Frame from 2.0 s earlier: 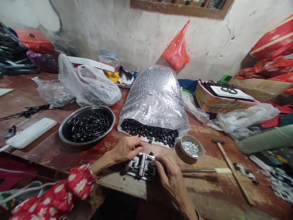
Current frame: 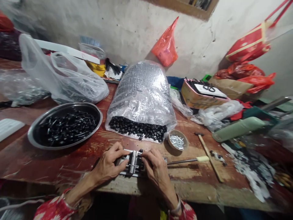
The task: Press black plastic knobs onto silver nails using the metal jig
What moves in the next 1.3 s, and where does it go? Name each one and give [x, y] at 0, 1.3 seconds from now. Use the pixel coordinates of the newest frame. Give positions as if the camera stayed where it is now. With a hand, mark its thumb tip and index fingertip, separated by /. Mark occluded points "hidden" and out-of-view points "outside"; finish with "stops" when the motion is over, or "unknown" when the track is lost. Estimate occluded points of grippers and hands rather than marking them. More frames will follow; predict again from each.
right hand: [144, 158]/[141, 159] [176, 138]/[174, 138]

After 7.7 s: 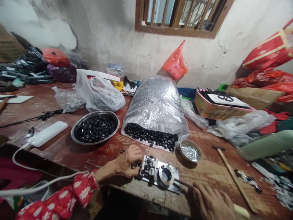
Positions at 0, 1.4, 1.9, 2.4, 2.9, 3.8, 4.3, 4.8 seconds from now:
left hand: [136, 167]/[140, 165] [140, 139]/[142, 140] [133, 157]/[137, 156] [134, 161]/[136, 161] [135, 167]/[135, 168] [141, 142]/[145, 142] [141, 141]/[144, 140] [139, 156]/[139, 158]

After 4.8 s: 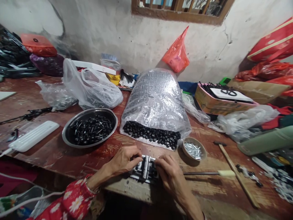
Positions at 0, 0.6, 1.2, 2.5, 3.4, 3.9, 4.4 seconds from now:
right hand: [159, 165]/[154, 165] [156, 164]/[154, 163] [155, 162]/[155, 166] [191, 145]/[186, 145] [190, 142]/[189, 145] [174, 153]/[174, 156] [153, 161]/[148, 162]

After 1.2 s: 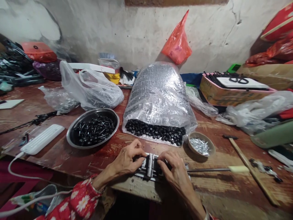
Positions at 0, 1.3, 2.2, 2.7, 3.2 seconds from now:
right hand: [159, 160]/[159, 164] [197, 140]/[191, 140] [196, 137]/[195, 141] [179, 150]/[178, 153] [157, 159]/[152, 160]

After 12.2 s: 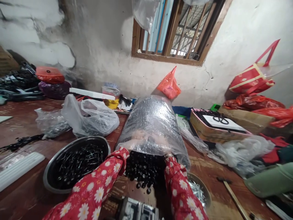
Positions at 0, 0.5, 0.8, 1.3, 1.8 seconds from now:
left hand: [147, 136]/[147, 137] [146, 143]/[148, 137] unknown

